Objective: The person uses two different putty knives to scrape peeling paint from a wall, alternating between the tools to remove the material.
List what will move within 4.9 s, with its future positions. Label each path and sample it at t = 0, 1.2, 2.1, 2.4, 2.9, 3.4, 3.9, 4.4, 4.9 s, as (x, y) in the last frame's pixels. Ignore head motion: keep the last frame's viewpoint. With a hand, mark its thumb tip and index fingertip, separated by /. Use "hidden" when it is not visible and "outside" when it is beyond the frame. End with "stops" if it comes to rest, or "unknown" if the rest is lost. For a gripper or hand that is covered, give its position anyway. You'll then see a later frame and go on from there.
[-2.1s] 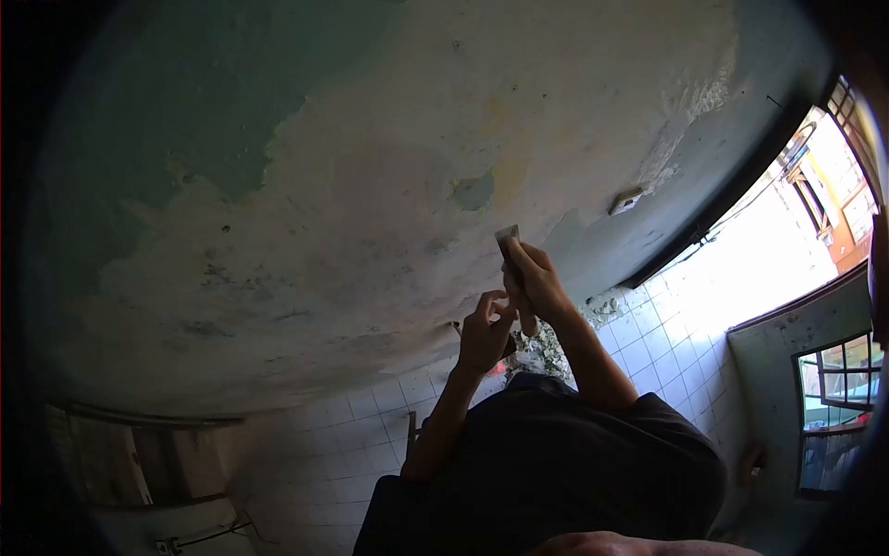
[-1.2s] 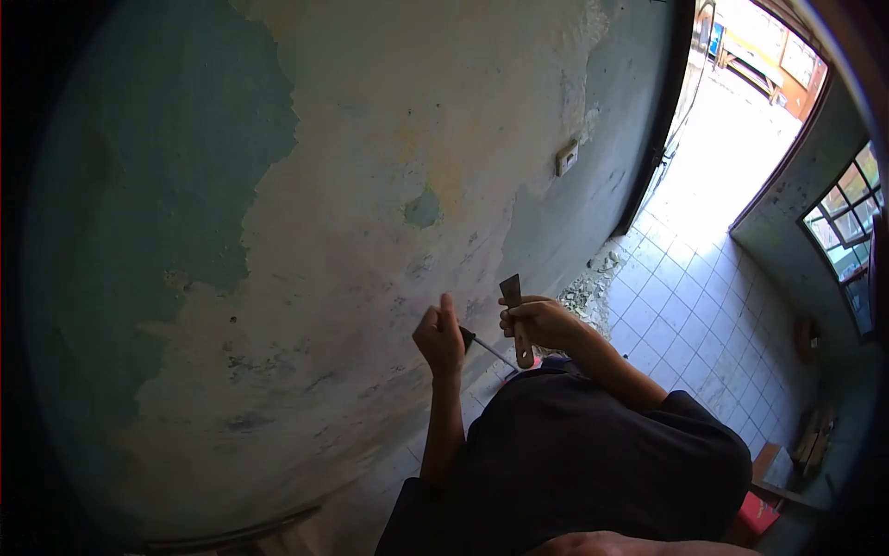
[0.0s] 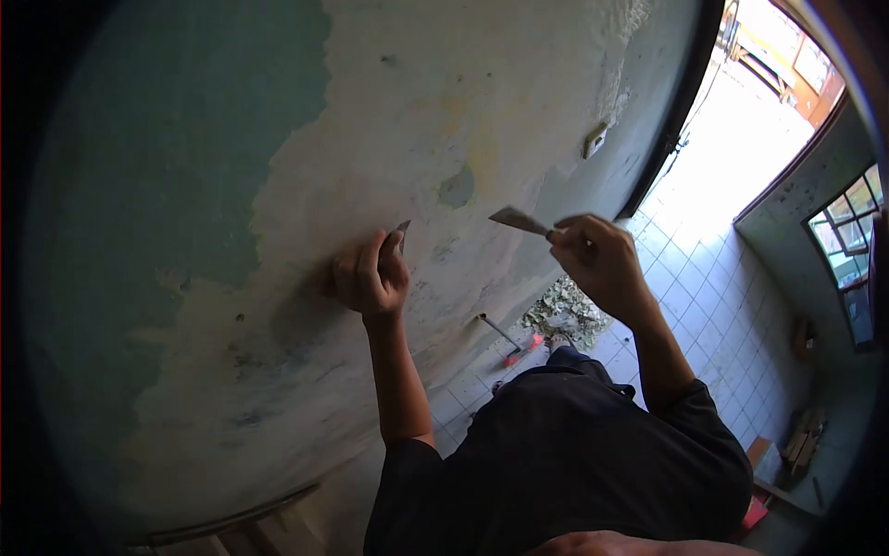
wooden-handled putty knife: (547, 232) (500, 171) (451, 174) (440, 177) (455, 172) (450, 173) (449, 174) (448, 180) (471, 167)
right hand: (561, 251)/(566, 244) (557, 85)/(510, 124) (456, 125)/(482, 162) (454, 126)/(478, 165) (473, 121)/(499, 160) (466, 131)/(490, 165) (481, 133)/(507, 176) (480, 150)/(505, 187) (492, 136)/(502, 171)

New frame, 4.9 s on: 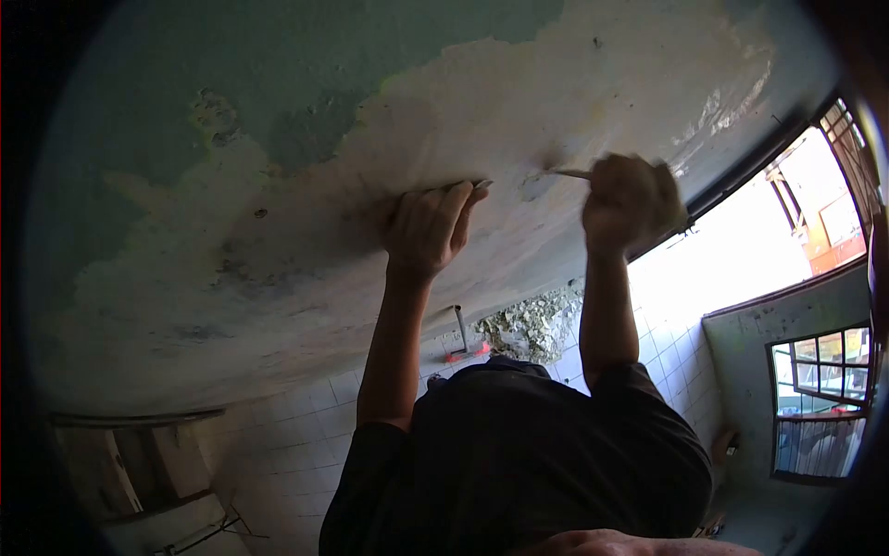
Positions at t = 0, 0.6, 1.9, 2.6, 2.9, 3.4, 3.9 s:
wooden-handled putty knife: (590, 177) (593, 174) (571, 185) (575, 185) (593, 181) (585, 169) (593, 167)
right hand: (624, 162)/(616, 195) (626, 153)/(631, 192) (612, 173)/(605, 205) (614, 173)/(612, 208) (641, 174)/(625, 212) (623, 149)/(625, 187) (624, 144)/(615, 167)

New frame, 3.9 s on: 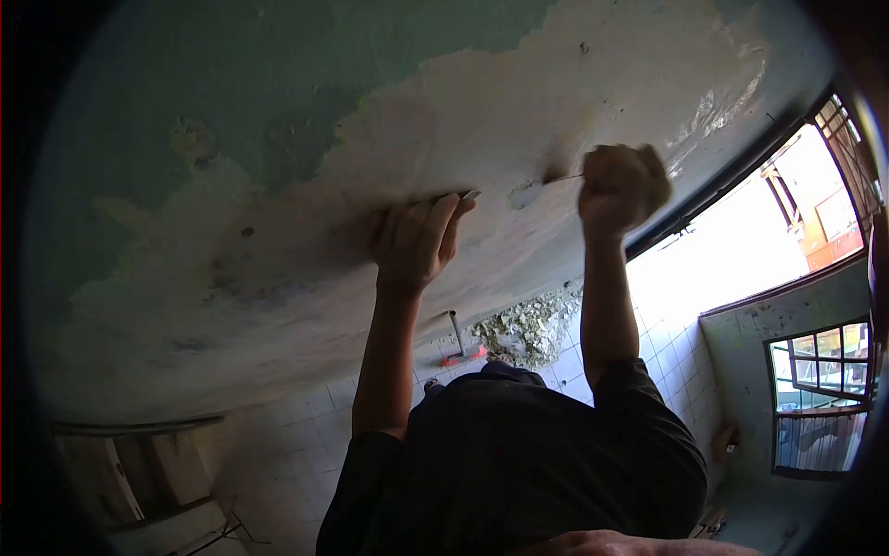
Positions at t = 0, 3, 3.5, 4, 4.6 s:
wooden-handled putty knife: (583, 175) (580, 183) (591, 186) (600, 181) (556, 191)
right hand: (615, 151)/(606, 174) (614, 163)/(608, 187) (624, 178)/(610, 195) (635, 180)/(627, 199) (601, 175)/(586, 192)

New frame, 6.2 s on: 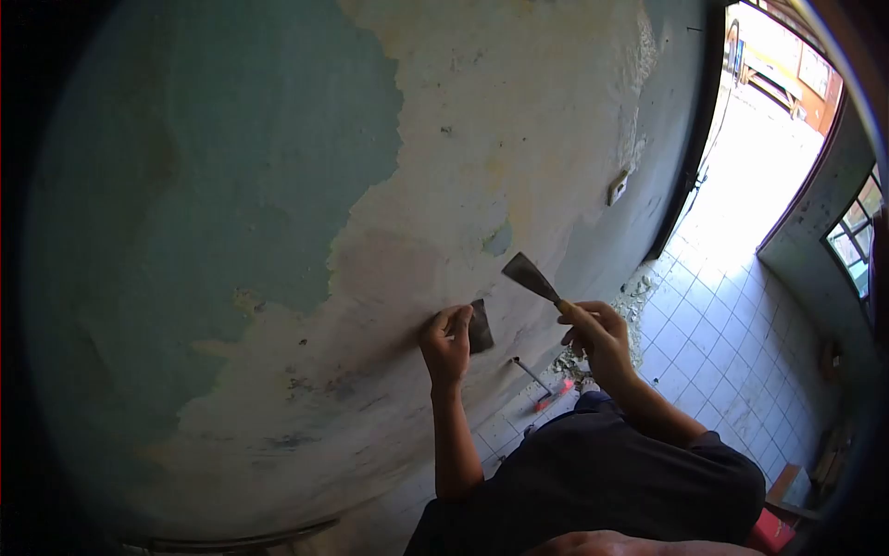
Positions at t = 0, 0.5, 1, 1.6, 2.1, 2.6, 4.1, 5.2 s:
wooden-handled putty knife: (557, 300) (541, 305) (559, 280) (544, 278) (546, 282) (542, 276) (544, 288) (541, 293)
flat dark metal scraper blade: (478, 327) (480, 327) (545, 314) (544, 317) (545, 317) (545, 312) (542, 321) (544, 329)
left hand: (470, 312)/(466, 311) (469, 305)/(466, 308) (537, 267)/(539, 272) (536, 258)/(533, 267) (533, 263)/(533, 272) (529, 254)/(530, 265) (529, 264)/(530, 275) (527, 270)/(527, 280)
right hand: (579, 310)/(570, 312) (550, 317)/(540, 313) (566, 287)/(557, 288) (551, 285)/(543, 295) (549, 289)/(543, 297) (545, 282)/(541, 287) (547, 291)/(543, 301) (545, 298)/(543, 311)

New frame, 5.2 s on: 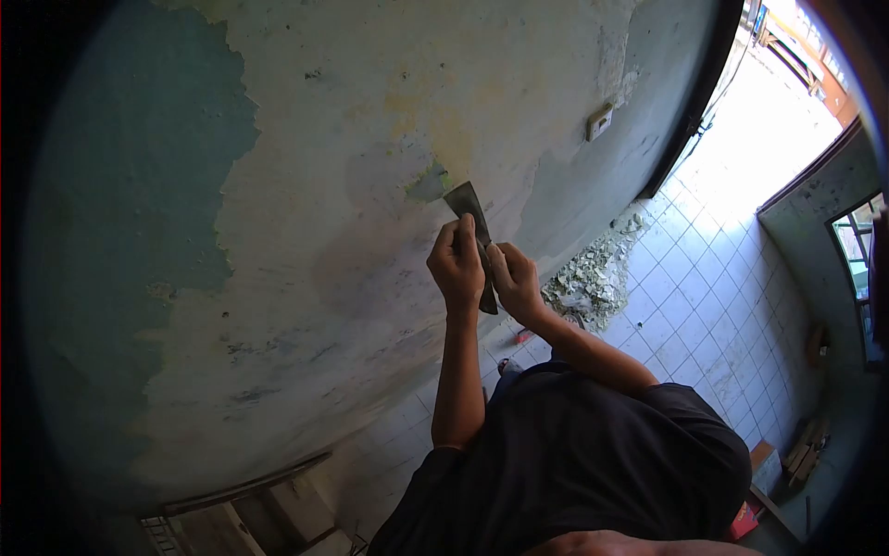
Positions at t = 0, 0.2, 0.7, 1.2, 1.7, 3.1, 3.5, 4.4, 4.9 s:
wooden-handled putty knife: (488, 243) (486, 244) (485, 239) (485, 245) (479, 249) (475, 244) (474, 250) (468, 255) (460, 254)
flat dark metal scraper blade: (488, 286) (486, 286) (488, 279) (486, 290) (479, 291) (474, 290) (473, 294) (468, 299) (462, 306)
left hand: (469, 218)/(472, 228) (466, 216)/(469, 227) (465, 207)/(468, 219) (466, 218)/(467, 230) (461, 219)/(463, 233) (457, 215)/(458, 232) (454, 221)/(458, 237) (447, 225)/(451, 244) (446, 219)/(440, 244)
right hand: (493, 248)/(492, 262) (489, 249)/(487, 264) (489, 242)/(486, 257) (488, 252)/(486, 264) (482, 253)/(478, 268) (475, 249)/(473, 266) (477, 256)/(474, 269) (470, 260)/(468, 275) (463, 258)/(447, 274)

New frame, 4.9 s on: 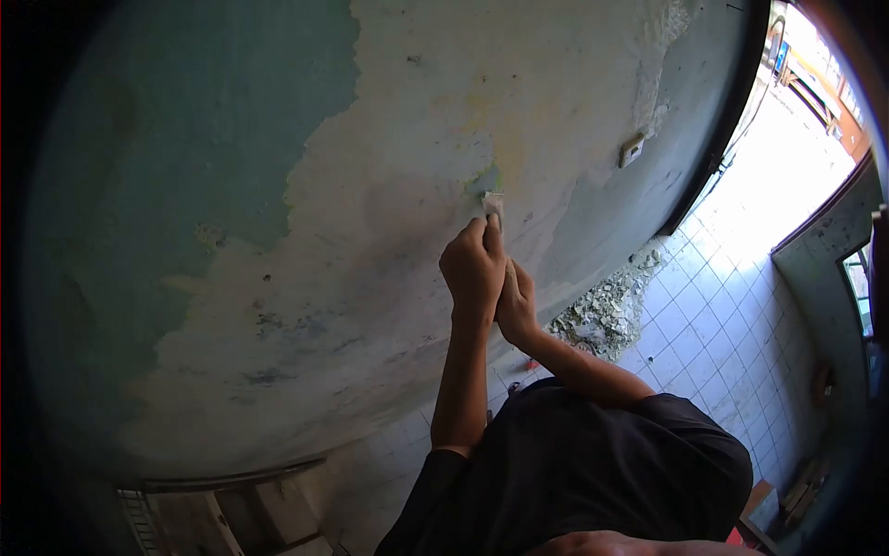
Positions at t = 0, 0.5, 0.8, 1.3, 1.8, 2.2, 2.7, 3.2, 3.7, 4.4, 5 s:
wooden-handled putty knife: (504, 253) (503, 257) (499, 252) (522, 248) (525, 246) (523, 237) (527, 236) (534, 233) (537, 225) stops
flat dark metal scraper blade: (501, 302) (495, 308) (493, 305) (513, 297) (519, 288) (521, 278) (522, 280) (527, 276) (535, 269) (539, 263) (540, 271)
left hand: (496, 218)/(487, 241) (491, 224)/(487, 242) (491, 216)/(484, 239) (514, 220)/(508, 232) (513, 216)/(510, 230) (508, 202)/(508, 217) (516, 205)/(513, 220) (518, 204)/(519, 221) (520, 195)/(522, 212) (517, 188)/(520, 203) (518, 197)/(523, 215)
right hand: (505, 258)/(488, 273) (504, 262)/(497, 283) (502, 256)/(485, 273) (529, 254)/(521, 274) (526, 253)/(522, 270) (523, 236)/(520, 249) (530, 243)/(524, 241) (537, 239)/(531, 251) (539, 230)/(534, 240) (539, 227)/(534, 225) (541, 235)/(535, 228)

